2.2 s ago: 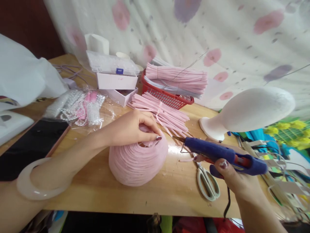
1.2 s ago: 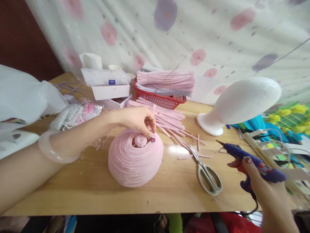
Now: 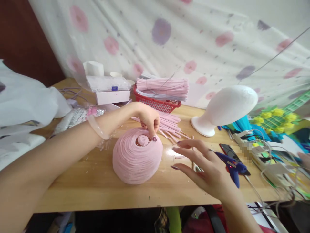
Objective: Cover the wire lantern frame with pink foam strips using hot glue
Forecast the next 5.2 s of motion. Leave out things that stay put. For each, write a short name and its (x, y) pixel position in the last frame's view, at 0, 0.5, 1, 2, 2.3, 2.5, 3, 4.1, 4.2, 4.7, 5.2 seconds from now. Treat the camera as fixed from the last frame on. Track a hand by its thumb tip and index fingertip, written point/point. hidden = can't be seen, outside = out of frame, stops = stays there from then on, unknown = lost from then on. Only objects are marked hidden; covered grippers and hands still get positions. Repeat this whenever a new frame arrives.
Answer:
left hand: (153, 142)/(150, 136) (153, 138)/(153, 134) (115, 152)/(111, 139) (126, 147)/(126, 135) (129, 161)/(128, 143) (129, 165)/(131, 144) (129, 163)/(136, 152) (128, 164)/(139, 159) (127, 163)/(139, 160) (127, 166)/(140, 159) (128, 166)/(130, 154)
right hand: (176, 164)/(174, 152) (155, 156)/(152, 141) (155, 160)/(152, 140) (149, 177)/(147, 161) (161, 170)/(146, 165) (159, 170)/(146, 164) (156, 172)/(147, 165) (158, 171)/(145, 162) (157, 170)/(145, 163) (157, 170)/(145, 162) (155, 164)/(146, 164)

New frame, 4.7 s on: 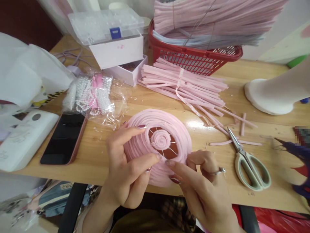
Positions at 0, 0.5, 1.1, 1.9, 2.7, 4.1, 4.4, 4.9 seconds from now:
pink wrapped lantern frame: (158, 147) (157, 149) (154, 164) (155, 170) (154, 173) (138, 158) stops
left hand: (142, 162)/(159, 158) (143, 160)/(144, 151) (124, 153)/(123, 135) (153, 169)/(135, 151) (152, 169)/(135, 151) (126, 172)/(142, 166) (118, 168)/(134, 145) (115, 170)/(123, 144)
right hand: (185, 170)/(167, 164) (184, 167)/(170, 167) (174, 174)/(184, 165) (176, 169)/(172, 165) (180, 174)/(188, 164) (187, 89)/(189, 81) (192, 96)/(194, 90) (186, 90)/(187, 84)

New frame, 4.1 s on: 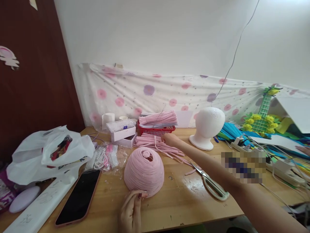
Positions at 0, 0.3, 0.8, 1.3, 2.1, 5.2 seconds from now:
pink foam strip with a lump: hidden hidden (161, 139) (173, 135) (164, 146) hidden
left hand: (137, 194)/(146, 195) (132, 192)/(138, 181) (131, 192)/(132, 179) (130, 192)/(127, 175) (181, 162)/(175, 160) (135, 174)/(118, 154)
right hand: (160, 144)/(160, 141) (164, 148)/(164, 145) (160, 145)/(160, 142) (184, 137)/(183, 134) (189, 170)/(189, 174) (180, 139)/(176, 140)

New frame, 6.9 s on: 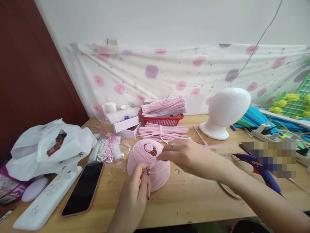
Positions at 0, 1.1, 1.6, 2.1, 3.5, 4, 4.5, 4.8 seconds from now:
pink wrapped lantern frame: (148, 164) (150, 165) (156, 174) (158, 174) (157, 175) (157, 176) stops
pink foam strip: (156, 162) (158, 137) (171, 145) (158, 156) (184, 134) (213, 157) (211, 161) (211, 160)
left hand: (148, 169)/(153, 173) (142, 146)/(141, 141) (150, 144)/(149, 143) (148, 158)/(148, 155) (152, 164)/(155, 148) (153, 164)/(159, 154) stops
right hand: (170, 153)/(158, 162) (153, 145)/(153, 142) (169, 145)/(162, 146) (161, 139)/(154, 148) (163, 141)/(159, 145) (179, 158)/(169, 160) (174, 159)/(166, 162) (174, 162)/(169, 165)

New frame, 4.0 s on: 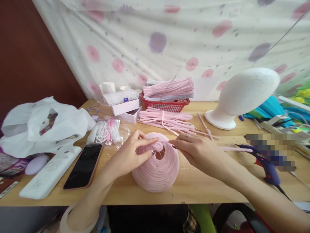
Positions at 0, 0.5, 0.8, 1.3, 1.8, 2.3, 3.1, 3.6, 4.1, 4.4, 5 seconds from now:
pink wrapped lantern frame: (155, 162) (156, 165) (155, 164) (155, 164) (154, 164) (154, 164) (157, 156) (157, 155) stops
pink foam strip: (220, 148) (218, 152) (218, 152) (166, 148) (195, 156) (147, 204) (165, 174) (166, 175) (164, 171) stops
right hand: (181, 146)/(170, 147) (176, 147)/(166, 149) (175, 150)/(169, 152) (172, 155)/(164, 156) (169, 169)/(162, 169) (167, 171)/(157, 174) (173, 166)/(165, 170) (174, 167)/(164, 173) (171, 164)/(164, 170) stops

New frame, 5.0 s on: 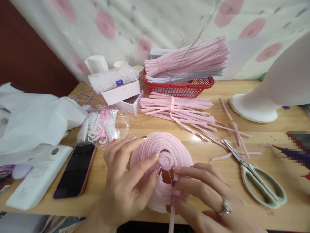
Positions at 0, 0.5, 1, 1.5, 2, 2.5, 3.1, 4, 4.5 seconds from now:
pink foam strip: (173, 212) (178, 219) (173, 230) (136, 225) (138, 163) (145, 143) (154, 140) (151, 138) (150, 142)
left hand: (148, 167)/(158, 158) (150, 164)/(162, 151) (150, 165)/(163, 152) (145, 169)/(165, 152) (149, 171)/(165, 153) (153, 159)/(165, 151) (155, 157)/(162, 157) (155, 157)/(162, 155) (157, 167)/(164, 152)
right hand: (185, 200)/(172, 206) (183, 199)/(176, 206) (184, 208)/(173, 209) (171, 193)/(163, 195) (164, 179)/(168, 195) (174, 186)/(169, 192) (181, 193)/(175, 193) (178, 193)/(169, 189) (181, 196)/(175, 190)

